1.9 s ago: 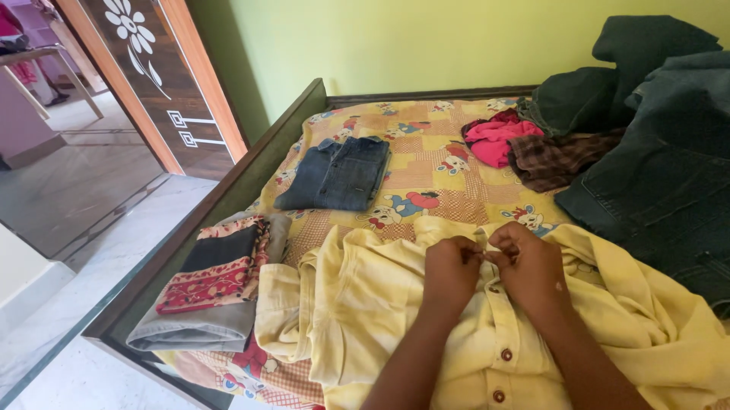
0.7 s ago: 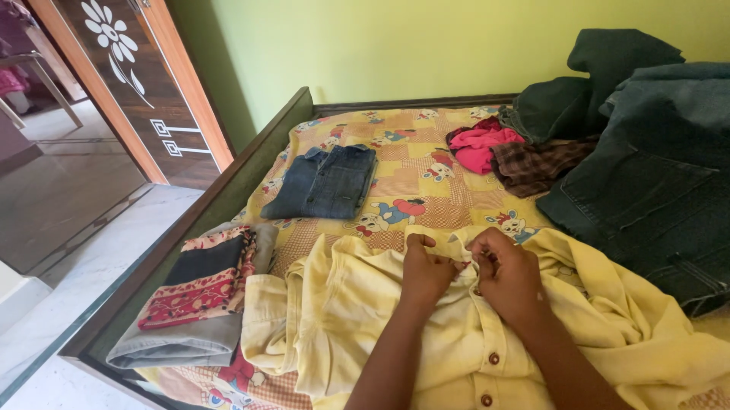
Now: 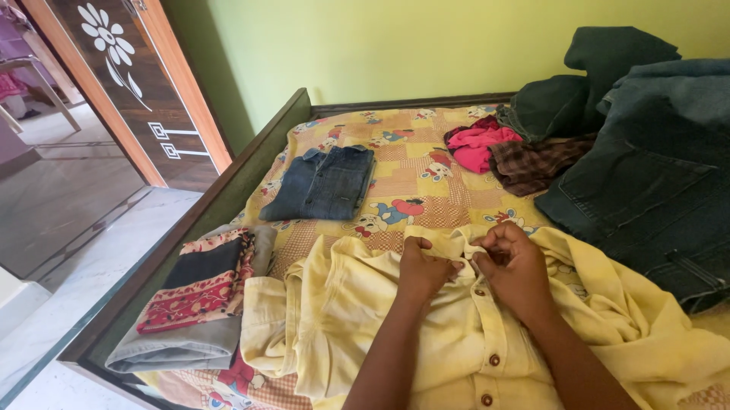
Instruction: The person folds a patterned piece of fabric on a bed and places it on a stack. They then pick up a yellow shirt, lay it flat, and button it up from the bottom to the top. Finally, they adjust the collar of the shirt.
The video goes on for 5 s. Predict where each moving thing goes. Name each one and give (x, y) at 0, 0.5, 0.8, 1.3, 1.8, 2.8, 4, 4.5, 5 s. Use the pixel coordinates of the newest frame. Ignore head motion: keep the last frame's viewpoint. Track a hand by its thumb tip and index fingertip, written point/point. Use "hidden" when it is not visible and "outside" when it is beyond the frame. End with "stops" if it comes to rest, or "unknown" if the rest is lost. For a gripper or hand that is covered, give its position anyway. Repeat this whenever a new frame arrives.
left hand: (460, 264)/(432, 246) (460, 263)/(433, 245) (456, 260)/(430, 244) (443, 256)/(416, 242) (452, 257)/(421, 241) (457, 256)/(429, 239) (464, 258)/(466, 248) (468, 261)/(466, 262) (467, 262)/(464, 263)
right hand: (474, 258)/(485, 246) (474, 261)/(481, 253) (473, 262)/(483, 254) (469, 272)/(475, 266) (470, 270)/(480, 256) (461, 269)/(483, 249) (474, 261)/(468, 255) (475, 260)/(495, 254) (479, 265)/(477, 257)

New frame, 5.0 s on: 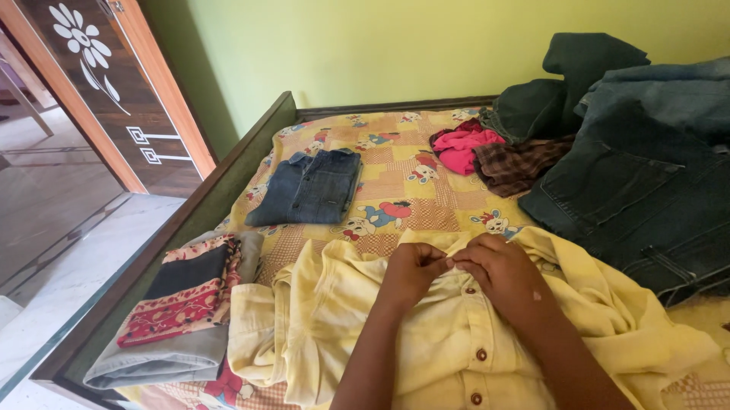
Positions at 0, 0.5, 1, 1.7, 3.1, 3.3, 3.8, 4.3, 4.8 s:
left hand: (451, 263)/(448, 265) (445, 254)/(443, 257) (441, 254)/(440, 258) (437, 253)/(441, 256) (438, 266)/(442, 253) (444, 259)/(444, 246) (447, 257)/(442, 256) (444, 257)/(441, 243) (434, 256)/(442, 247)
right hand: (462, 267)/(460, 258) (454, 277)/(457, 267) (456, 285)/(450, 267) (454, 288)/(448, 270) (450, 271)/(451, 249) (456, 262)/(460, 250) (459, 259)/(459, 251) (468, 257)/(461, 256) (458, 265)/(450, 255)

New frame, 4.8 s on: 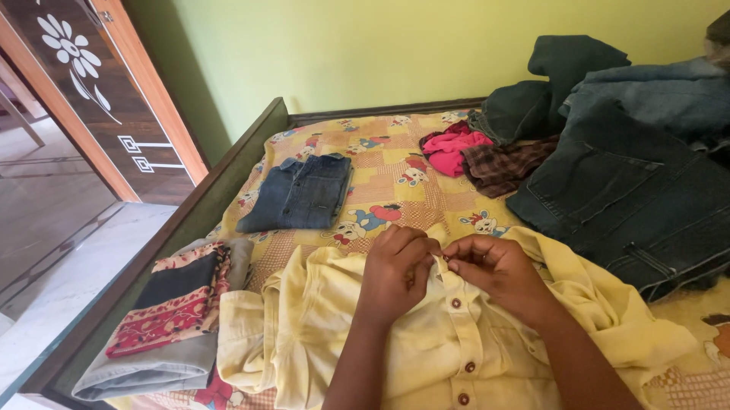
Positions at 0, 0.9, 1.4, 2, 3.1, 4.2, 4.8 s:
left hand: (429, 258)/(436, 249) (430, 266)/(438, 260) (371, 252)/(372, 239) (340, 266)/(353, 260) (395, 269)/(392, 257) (431, 267)/(398, 222) (424, 298)/(420, 278)
right hand: (453, 267)/(444, 257) (447, 278)/(454, 262) (505, 243)/(498, 233) (506, 254)/(506, 237) (458, 276)/(410, 243) (430, 208)/(427, 211) (439, 204)/(438, 200)

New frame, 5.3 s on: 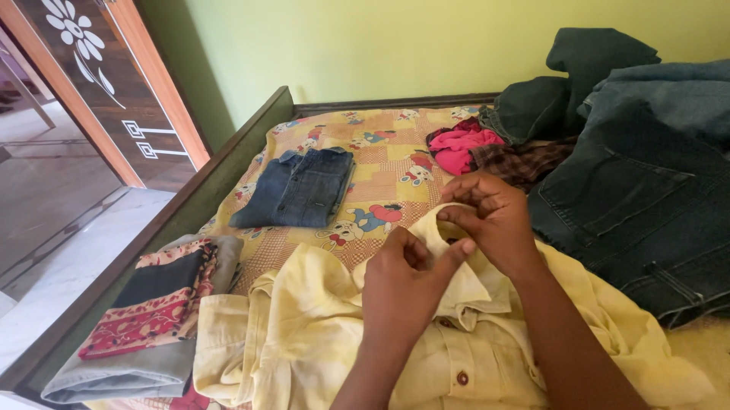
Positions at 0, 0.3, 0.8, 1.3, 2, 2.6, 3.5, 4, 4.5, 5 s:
left hand: (468, 244)/(421, 260) (432, 279)/(424, 255) (423, 281)/(439, 258) (412, 241)/(417, 243) (403, 241)/(396, 228) (360, 228)/(359, 222) (398, 228)/(389, 215) (377, 218)/(368, 212) (415, 261)/(387, 225) (397, 216)/(386, 218)
right hand: (446, 212)/(448, 191) (450, 200)/(449, 195) (454, 201)/(439, 189) (427, 217)/(419, 190) (456, 190)/(447, 176) (461, 208)/(448, 193) (445, 222)/(446, 192) (470, 197)/(457, 186) (468, 200)/(456, 187) (454, 229)/(439, 201)

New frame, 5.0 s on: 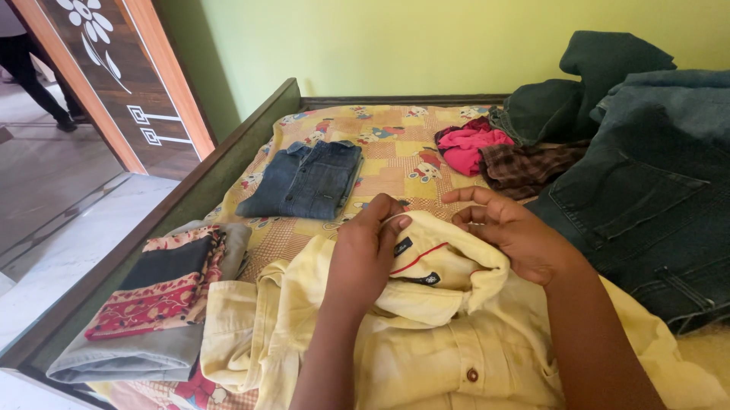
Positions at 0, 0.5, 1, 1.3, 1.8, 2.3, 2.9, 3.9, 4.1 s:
yellow button-up shirt: (463, 366) (468, 366) (465, 366) (466, 366) (467, 367) (465, 364) (465, 364) (461, 343) (459, 331)
left hand: (406, 216)/(395, 217) (411, 221)/(393, 212) (390, 239)/(381, 229) (388, 237)/(393, 223) (433, 232)/(417, 227) (434, 231)/(431, 224) (465, 259)/(465, 231) (342, 239)/(336, 238) (308, 213)/(305, 214)
right hand: (461, 231)/(447, 203) (454, 223)/(448, 205) (468, 242)/(457, 219) (479, 217)/(472, 209) (459, 220)/(453, 213) (483, 218)/(476, 195) (477, 229)/(467, 221) (499, 226)/(500, 233) (520, 197)/(520, 191)

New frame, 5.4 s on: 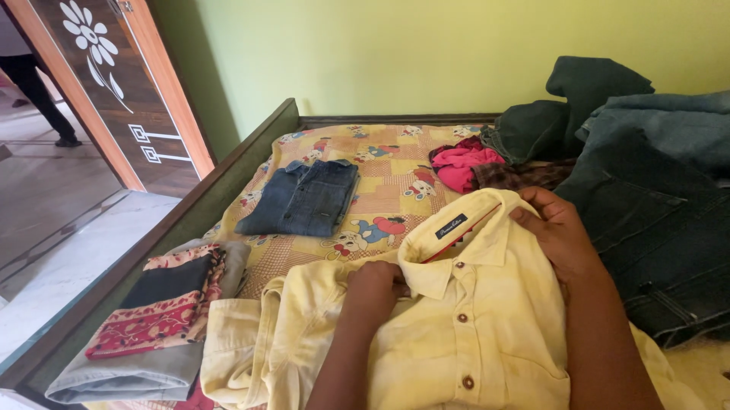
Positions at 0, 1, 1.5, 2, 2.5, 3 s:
yellow button-up shirt: (461, 352) (459, 341) (459, 341) (458, 344) (453, 341) (468, 212)
left hand: (407, 291)/(403, 284) (372, 258)/(376, 245) (394, 276)/(385, 259) (388, 239)/(387, 231) (362, 212)/(354, 205) outside
right hand: (511, 209)/(510, 205) (529, 221)/(524, 210) (551, 211)/(541, 197) (539, 222)/(532, 206) (551, 214)/(547, 208) outside

